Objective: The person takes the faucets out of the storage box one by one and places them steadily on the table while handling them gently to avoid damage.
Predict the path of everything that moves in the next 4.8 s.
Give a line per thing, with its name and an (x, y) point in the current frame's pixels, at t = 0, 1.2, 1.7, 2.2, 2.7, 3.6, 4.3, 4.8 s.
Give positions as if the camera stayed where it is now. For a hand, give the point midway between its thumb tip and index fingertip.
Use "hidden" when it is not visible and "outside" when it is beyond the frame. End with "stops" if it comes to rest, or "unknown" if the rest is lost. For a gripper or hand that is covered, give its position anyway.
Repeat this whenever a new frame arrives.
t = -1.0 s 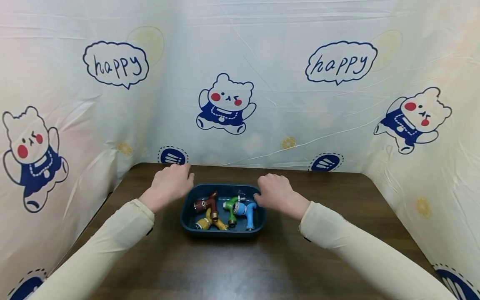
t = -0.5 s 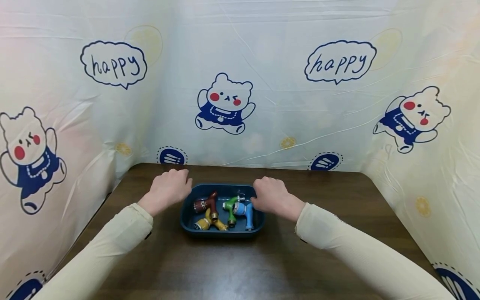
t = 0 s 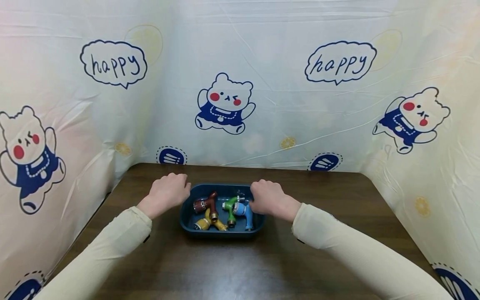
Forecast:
left hand: (179, 190) (179, 203) stops
right hand: (247, 203) (243, 209) (239, 210) (238, 210) (238, 213) stops

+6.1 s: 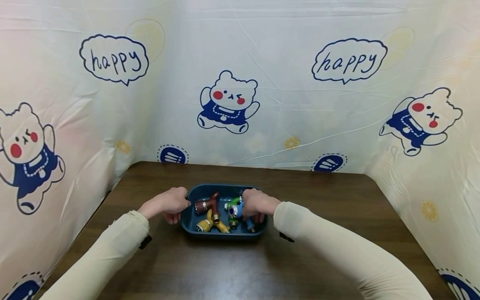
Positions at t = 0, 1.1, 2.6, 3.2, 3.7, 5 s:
blue faucet: (243, 212) (243, 210) (241, 206) (245, 201) (248, 197) (263, 192)
right hand: (237, 216) (238, 214) (239, 211) (241, 207) (245, 203) (262, 197)

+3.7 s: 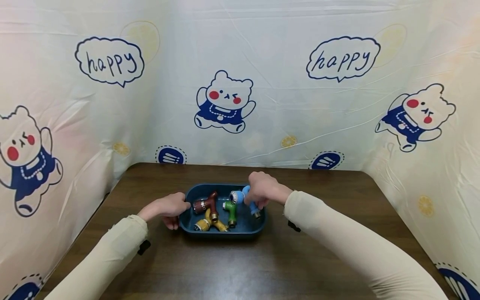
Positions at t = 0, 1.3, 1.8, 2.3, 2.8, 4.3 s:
blue faucet: (245, 196) (260, 190) (265, 190) (276, 187) (282, 188) (288, 196)
right hand: (243, 202) (259, 195) (265, 195) (275, 193) (282, 194) (286, 200)

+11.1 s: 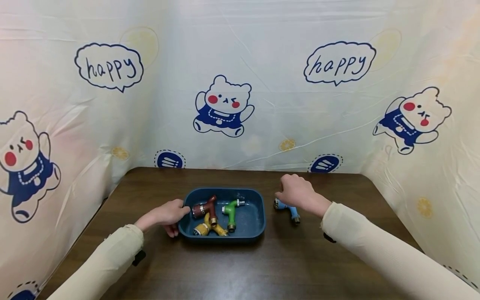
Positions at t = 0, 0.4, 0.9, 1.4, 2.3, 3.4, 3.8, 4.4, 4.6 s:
right hand: (276, 195) (271, 196) (263, 196) (255, 195) (245, 197) (239, 201) (235, 203) (233, 206) (232, 208)

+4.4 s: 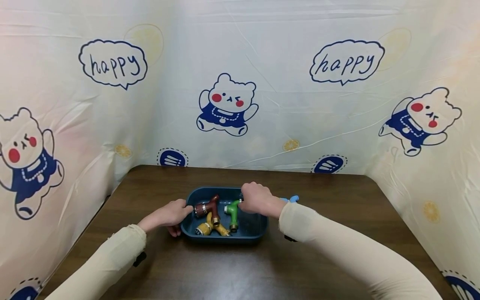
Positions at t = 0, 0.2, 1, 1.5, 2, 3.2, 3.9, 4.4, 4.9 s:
right hand: (236, 206) (235, 207) (230, 210) (227, 213) (225, 217) (228, 218) stops

